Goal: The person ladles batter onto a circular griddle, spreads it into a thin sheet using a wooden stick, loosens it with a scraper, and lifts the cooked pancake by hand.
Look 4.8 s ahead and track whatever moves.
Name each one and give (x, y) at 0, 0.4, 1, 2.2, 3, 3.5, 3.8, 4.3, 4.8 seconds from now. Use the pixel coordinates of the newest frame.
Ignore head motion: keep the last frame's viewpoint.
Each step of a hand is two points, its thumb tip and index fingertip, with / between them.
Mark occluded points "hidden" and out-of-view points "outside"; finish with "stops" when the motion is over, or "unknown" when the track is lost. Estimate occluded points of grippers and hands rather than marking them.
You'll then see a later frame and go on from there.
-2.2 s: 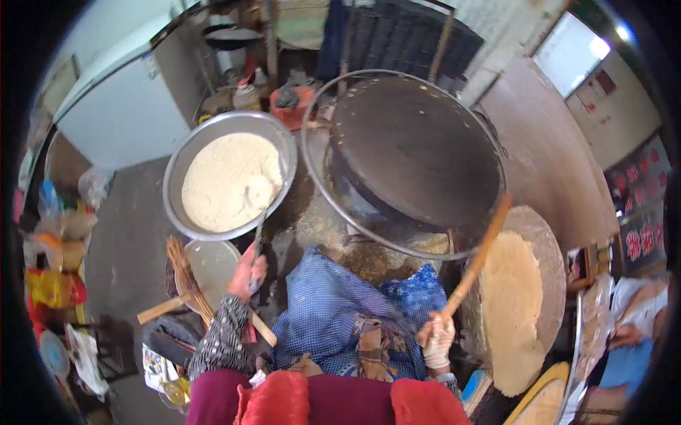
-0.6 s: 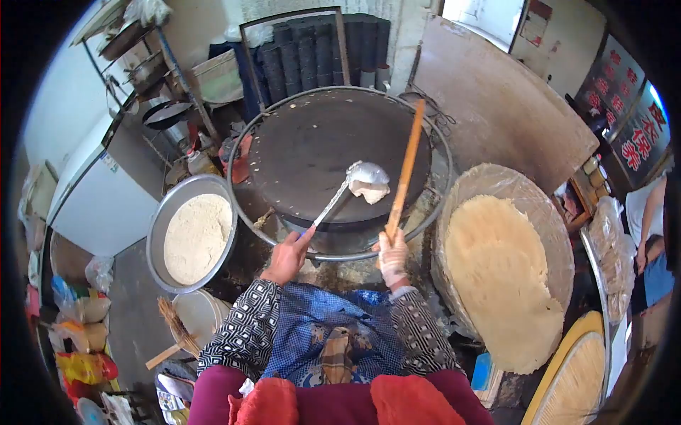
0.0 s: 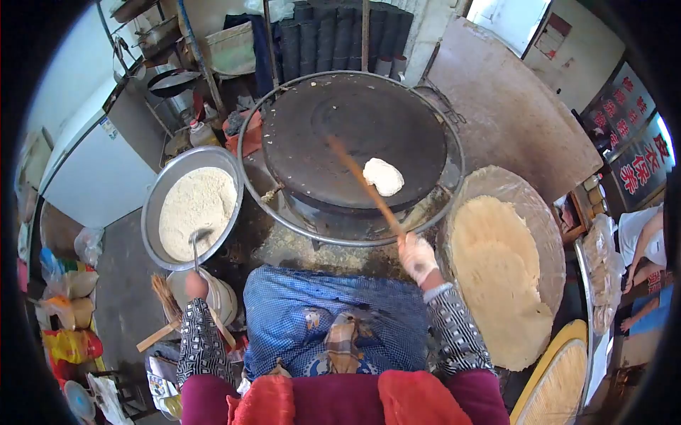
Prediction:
long wooden spreading stick: (369, 189) (381, 179) (384, 179) (379, 175) (398, 178) (406, 185) (402, 183) (393, 175) (384, 176)
round rotating griddle with metal ring: (353, 147) (353, 147) (342, 158) (346, 148) (333, 153) (340, 152) (340, 153) (348, 151) (349, 151)
left hand: (199, 278)/(193, 273) (319, 253)/(320, 233) (333, 260)/(331, 239) (300, 248)/(297, 229) (319, 256)/(314, 235) (299, 243)/(294, 226) (325, 254)/(320, 233) (301, 245)/(298, 225) (287, 233)/(284, 215)
right hand: (399, 239)/(407, 243) (395, 227)/(401, 235) (405, 224)/(413, 229) (412, 224)/(421, 228) (417, 221)/(427, 223) (422, 219)/(430, 223) (415, 218)/(423, 222) (419, 220)/(427, 225) (415, 224)/(423, 227)

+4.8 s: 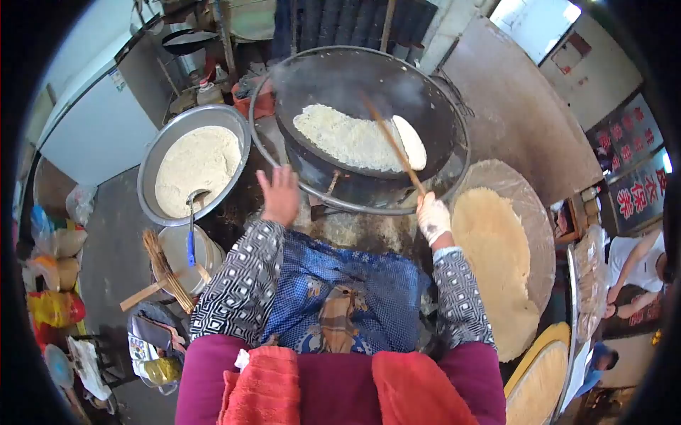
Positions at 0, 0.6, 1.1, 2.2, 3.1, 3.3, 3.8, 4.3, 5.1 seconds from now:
long wooden spreading stick: (395, 147) (389, 149) (412, 147) (411, 153) (422, 166) (393, 165) (418, 151) (416, 153) (410, 170)
round rotating griddle with metal ring: (364, 117) (350, 123) (352, 122) (348, 123) (392, 131) (388, 127) (387, 128) (379, 124) (398, 136)
left hand: (291, 191)/(290, 172) (323, 217)/(322, 196) (302, 205)/(302, 185) (323, 218)/(323, 196) (325, 230)/(327, 200) (317, 220)/(319, 194) (300, 209)/(301, 184) (303, 200)/(305, 182) (351, 231)/(355, 207)
right hand: (420, 197)/(427, 201) (417, 197)/(425, 202) (429, 195)/(436, 201) (427, 198)/(434, 203) (430, 203)/(430, 209) (419, 211)/(421, 215) (429, 193)/(431, 200) (434, 199)/(437, 207) (423, 208)/(423, 208)

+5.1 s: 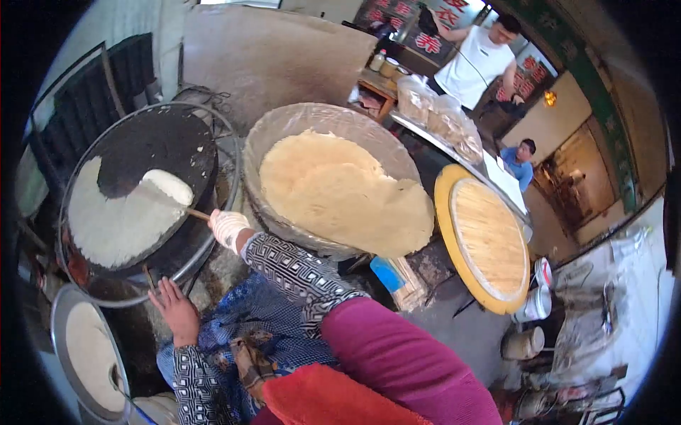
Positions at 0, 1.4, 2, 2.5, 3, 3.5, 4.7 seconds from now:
long wooden spreading stick: (179, 206) (158, 227) (156, 220) (160, 196) (176, 190) (160, 214) (164, 213)
round rotating griddle with metal ring: (144, 193) (130, 194) (123, 207) (120, 208) (120, 218) hidden (123, 213)
left hand: (188, 302)/(170, 281) (180, 301)/(164, 286) (164, 306)/(149, 292) (148, 310)/(135, 296) (180, 295)/(165, 281) unknown
right hand: (216, 223)/(218, 222) (207, 236)/(217, 234) (210, 232)/(219, 227) (208, 217)/(219, 212) (218, 214)/(228, 210) (215, 225)/(224, 219) (219, 225)/(230, 222)

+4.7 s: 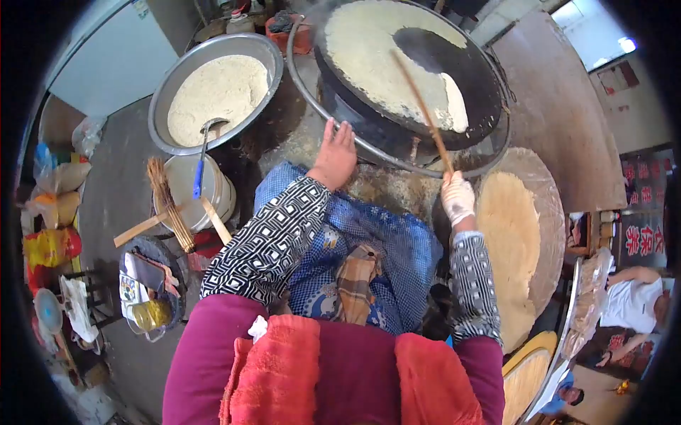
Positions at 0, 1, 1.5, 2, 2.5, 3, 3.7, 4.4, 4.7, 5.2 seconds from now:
long wooden spreading stick: (425, 113) (460, 120) (457, 123) (456, 131) (438, 120) (466, 122) (460, 132) (459, 121) (452, 111) (452, 108)
round rotating griddle with metal ring: (408, 72) (414, 66) (439, 82) (443, 85) (443, 76) (443, 81) (449, 86) (437, 74) (432, 73) (428, 70)
left hand: (347, 156)/(350, 135) (318, 124)/(318, 102) (362, 167)/(368, 144) (343, 155)/(346, 131) (353, 163)/(360, 134) (343, 158)/(350, 132) (354, 168)/(362, 138) (342, 155)/(347, 130) (336, 150)/(340, 125) (362, 164)/(365, 140)
right hand: (448, 174)/(454, 182) (463, 163)/(468, 172) (461, 172)/(459, 177) (460, 174)/(459, 173) (449, 167)/(450, 174) (464, 169)/(461, 174) (461, 178)/(460, 176) (461, 168)/(461, 176) (466, 168)/(466, 176) (457, 165)/(458, 175)

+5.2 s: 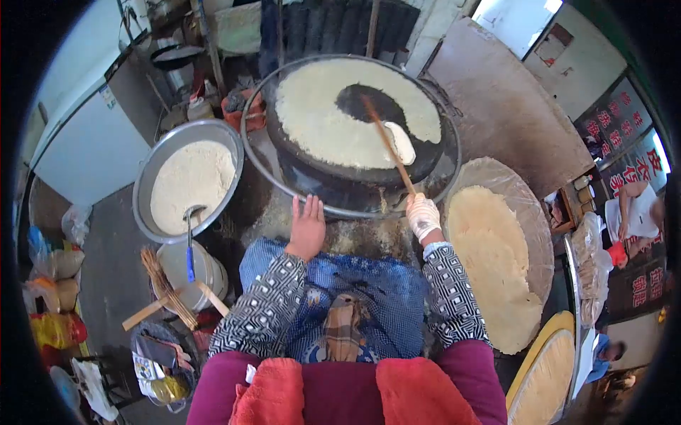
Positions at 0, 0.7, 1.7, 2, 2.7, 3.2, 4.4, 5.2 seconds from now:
long wooden spreading stick: (389, 147) (393, 159) (377, 189) (384, 179) (375, 160) (360, 149) (374, 146) (396, 143)
round rotating griddle with metal ring: (355, 120) (349, 129) (350, 132) (354, 133) (346, 132) (345, 128) stops
left hand: (320, 224)/(317, 201) (290, 206)/(290, 188) (310, 218)/(310, 199) (340, 234)/(341, 213) (292, 215)/(289, 194) (285, 194)/(280, 176) (272, 196)/(272, 178) (299, 220)/(296, 196)
right hand: (409, 198)/(413, 206) (414, 206)/(422, 211) (418, 250)/(426, 250) (418, 231)/(426, 233) (407, 208)/(416, 213) (398, 198)/(408, 202) (410, 190)/(418, 194) (421, 189)/(429, 194)

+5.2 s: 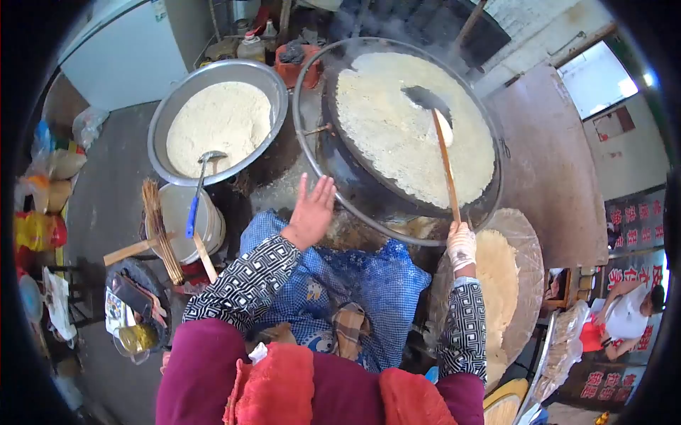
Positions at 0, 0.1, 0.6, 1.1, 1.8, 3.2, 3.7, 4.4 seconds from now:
long wooden spreading stick: (447, 168) (433, 167) (443, 168) (445, 166) (449, 182) (456, 176) (437, 158) (426, 197)
round rotating griddle with metal ring: (409, 133) (409, 132) (411, 134) (408, 133) (433, 143) (422, 132) stops
left hand: (325, 212)/(331, 186) (318, 203)/(323, 176) (300, 153)/(306, 125) (408, 255)/(417, 238) (344, 215)/(356, 202) (321, 193)/(317, 192) (382, 308)/(393, 290) (196, 218)/(192, 195)
right hand: (453, 223)/(457, 231) (449, 227)/(455, 233) (451, 224)/(455, 232) (450, 220)/(454, 228) (457, 237)/(457, 242) (448, 223)/(448, 213) (432, 198)/(432, 190) (413, 220)/(416, 207)

